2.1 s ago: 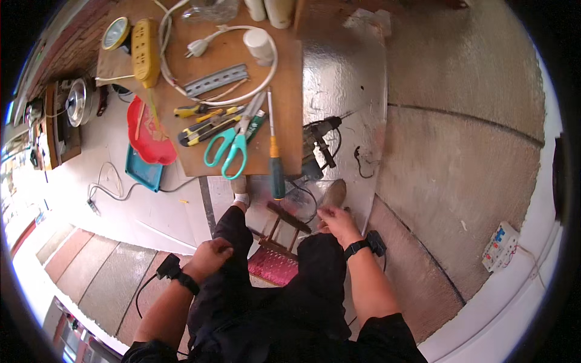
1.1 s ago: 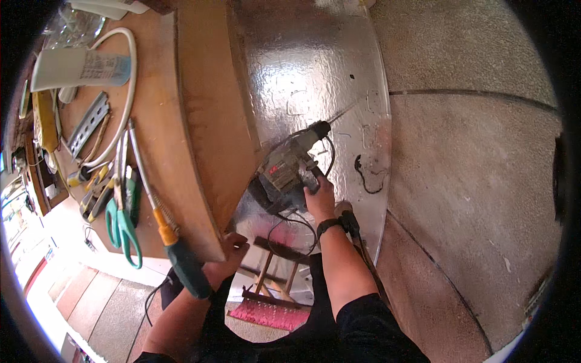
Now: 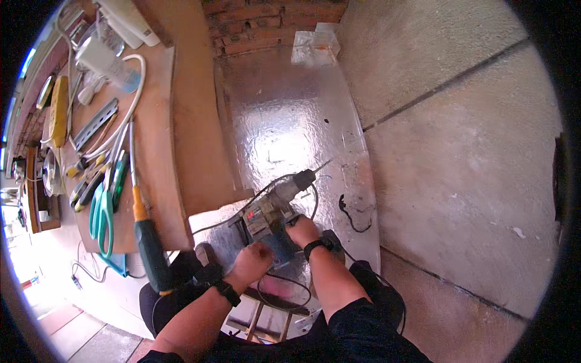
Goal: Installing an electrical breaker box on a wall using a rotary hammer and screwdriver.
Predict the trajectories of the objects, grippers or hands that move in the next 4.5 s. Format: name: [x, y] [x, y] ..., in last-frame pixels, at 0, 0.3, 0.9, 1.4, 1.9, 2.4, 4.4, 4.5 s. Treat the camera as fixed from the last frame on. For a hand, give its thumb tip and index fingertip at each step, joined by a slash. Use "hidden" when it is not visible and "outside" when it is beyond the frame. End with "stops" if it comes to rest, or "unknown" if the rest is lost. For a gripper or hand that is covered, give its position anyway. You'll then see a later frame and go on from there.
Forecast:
gray and blue rotary hammer drill: [271, 212] [275, 215] [279, 256] [262, 312] [279, 320] [303, 305] [300, 310] [300, 310]
left hand: [270, 256]/[268, 253] [271, 254]/[268, 249] [210, 318]/[189, 286] outside/[168, 347] unknown
right hand: [288, 226]/[296, 224] [298, 235]/[308, 229] [332, 305]/[341, 286] outside/[343, 362] outside/[369, 350] outside/[393, 345] outside/[398, 346] outside/[399, 346]

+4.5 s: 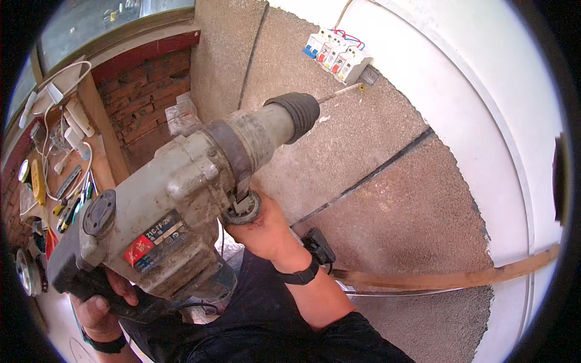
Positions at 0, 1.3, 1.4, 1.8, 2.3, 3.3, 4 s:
left hand: [102, 302]/[102, 251] [100, 295]/[109, 267] [99, 296]/[109, 274] [90, 294]/[98, 270] [87, 289]/[92, 252] [102, 294]/[106, 256] [106, 293]/[105, 249]
right hand: [223, 221]/[226, 201] [222, 219]/[225, 199] [221, 219]/[224, 198] [214, 213]/[221, 194] [214, 213]/[221, 197] [223, 218]/[227, 201] [223, 217]/[228, 197]

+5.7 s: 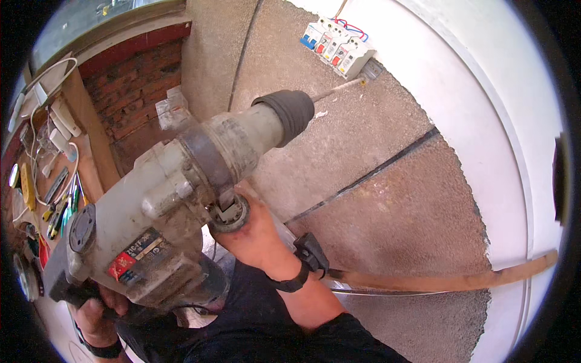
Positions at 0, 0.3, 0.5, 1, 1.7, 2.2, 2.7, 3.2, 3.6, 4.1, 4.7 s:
gray and blue rotary hammer drill: [157, 215] [159, 216] [160, 215] [157, 215] [155, 211] [148, 203] [142, 194] [145, 193] [146, 194] [146, 194] [152, 199]
left hand: [92, 302]/[91, 261] [95, 304]/[97, 259] [96, 299]/[91, 266] [96, 297]/[99, 266] [93, 294]/[98, 265] [75, 290]/[83, 274] [60, 285]/[68, 264] [62, 281]/[68, 262] [66, 292]/[62, 250] [71, 284]/[84, 280] [83, 293]/[91, 263]
right hand: [211, 224]/[217, 205] [213, 224]/[218, 206] [213, 226]/[218, 206] [213, 223]/[219, 208] [211, 221]/[218, 204] [204, 221]/[209, 197] [194, 211]/[202, 188] [196, 210]/[204, 187] [197, 211]/[206, 188] [202, 211]/[211, 189] [209, 210]/[215, 187]

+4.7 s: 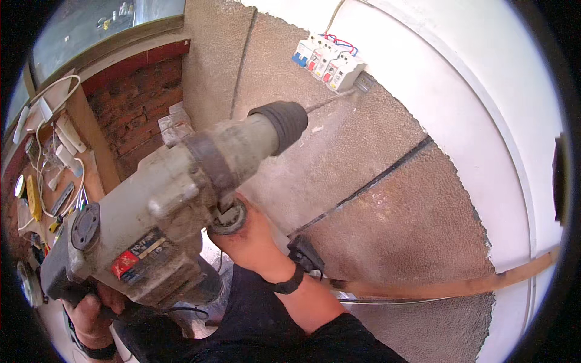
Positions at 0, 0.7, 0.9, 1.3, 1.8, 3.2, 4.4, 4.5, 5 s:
gray and blue rotary hammer drill: [159, 216] [172, 211] [175, 212] [180, 200] [209, 193] [172, 252] [194, 251] [194, 252] [189, 256]
left hand: [93, 300]/[100, 274] [100, 302]/[101, 260] [105, 301]/[106, 259] [109, 290]/[113, 253] [141, 282]/[141, 237] [134, 283]/[140, 277] [195, 278]/[198, 278] [194, 279]/[198, 280] [198, 281]/[198, 271]
right hand: [212, 227]/[218, 205] [221, 223]/[228, 204] [225, 221]/[231, 201] [230, 214]/[235, 194] [252, 210]/[258, 189] [205, 250]/[209, 249] [207, 238]/[214, 237] [206, 239]/[212, 238] [202, 242]/[207, 238]

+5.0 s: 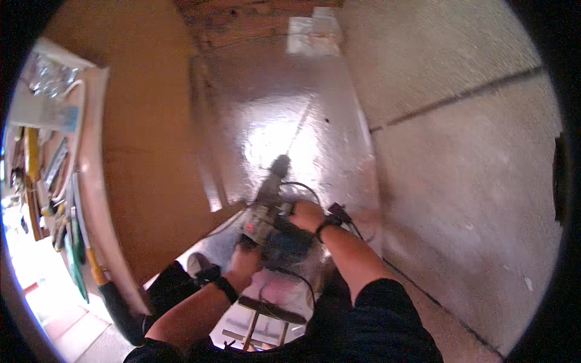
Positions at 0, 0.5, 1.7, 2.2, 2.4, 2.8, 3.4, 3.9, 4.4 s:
gray and blue rotary hammer drill: [265, 220] [271, 216] [256, 245] stops
left hand: [262, 260]/[268, 247] [282, 248]/[275, 235] [113, 321]/[112, 308] [104, 310]/[110, 304] [98, 343]/[103, 336] unknown
right hand: [293, 217]/[301, 212] [294, 213]/[299, 204] [166, 307]/[144, 264] [160, 271]/[163, 231] [132, 311]/[135, 283] [87, 345]/[85, 324] [87, 334]/[86, 321] [71, 342]/[70, 328] [76, 339]/[75, 328]

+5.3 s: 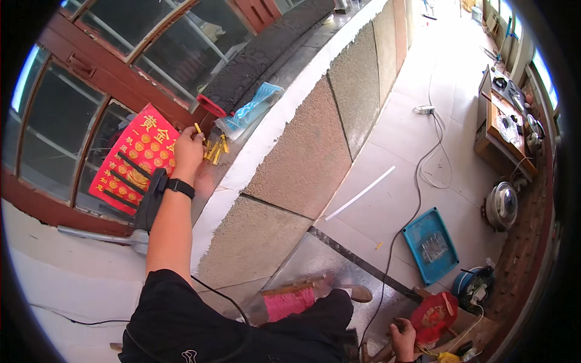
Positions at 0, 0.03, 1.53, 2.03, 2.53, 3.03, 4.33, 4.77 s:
yellow plastic wall plug: [198, 129] [196, 128] [201, 130] [333, 245] [370, 351] outside outside outside
left hand: [201, 134]/[199, 128] [200, 133]/[198, 128] [201, 134]/[198, 131] [328, 252]/[328, 252] [367, 354]/[364, 353] outside outside outside
right hand: [393, 327]/[397, 321] [392, 327]/[396, 321] [387, 327]/[391, 322] [376, 324]/[379, 317] [367, 359]/[368, 355] outside outside outside

